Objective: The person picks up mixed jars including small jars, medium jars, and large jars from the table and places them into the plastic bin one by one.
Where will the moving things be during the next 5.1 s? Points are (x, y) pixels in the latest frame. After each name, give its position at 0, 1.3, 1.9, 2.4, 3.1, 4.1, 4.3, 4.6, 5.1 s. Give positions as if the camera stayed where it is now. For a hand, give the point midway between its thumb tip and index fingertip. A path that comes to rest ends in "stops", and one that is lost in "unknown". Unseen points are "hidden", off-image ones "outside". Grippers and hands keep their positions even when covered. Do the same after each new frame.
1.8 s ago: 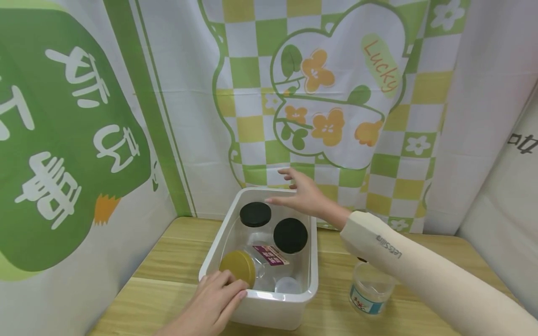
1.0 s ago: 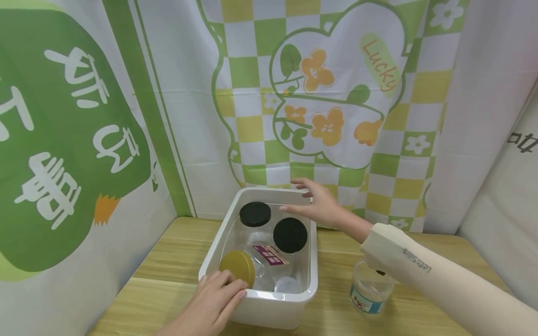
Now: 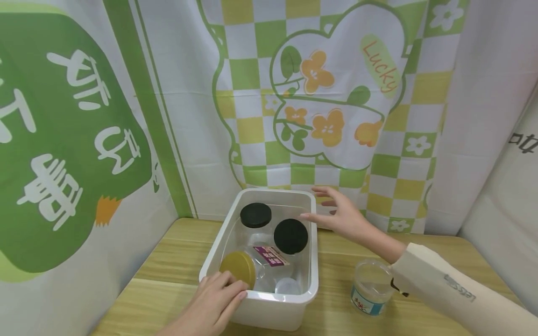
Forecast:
clear plastic jar with blue label: (371, 289) (371, 289) (371, 289) (371, 289) (371, 289) (370, 289) (370, 288) (372, 285) (374, 276)
right hand: (300, 200) (331, 231) (342, 249) (351, 260) (358, 269) (356, 270) (356, 269) (356, 267) (358, 259)

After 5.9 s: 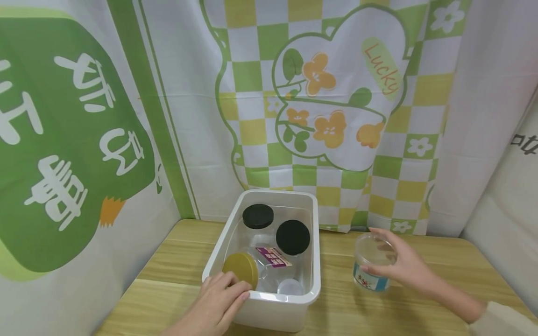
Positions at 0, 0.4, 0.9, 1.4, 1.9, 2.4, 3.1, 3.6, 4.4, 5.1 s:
clear plastic jar with blue label: (374, 263) (372, 258) (371, 250) (369, 244) (365, 237) (358, 233) (346, 228) (338, 226) (322, 224) (306, 222)
right hand: (356, 245) (354, 240) (353, 232) (350, 225) (346, 218) (340, 213) (329, 209) (320, 207) (305, 206) (290, 204)

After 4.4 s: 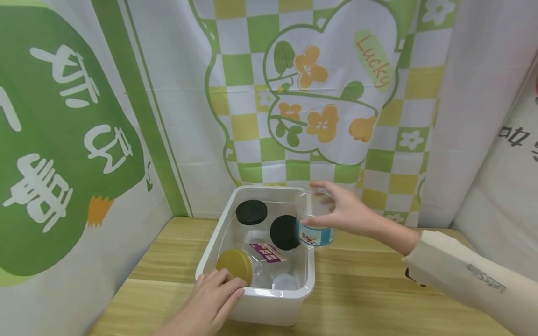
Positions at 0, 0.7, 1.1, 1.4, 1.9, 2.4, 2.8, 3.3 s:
clear plastic jar with blue label: (315, 219) (300, 218) (292, 218) (289, 219) (283, 222) (281, 224) (281, 226) (289, 243)
right hand: (298, 201) (283, 200) (275, 201) (272, 202) (265, 204) (262, 208) stops

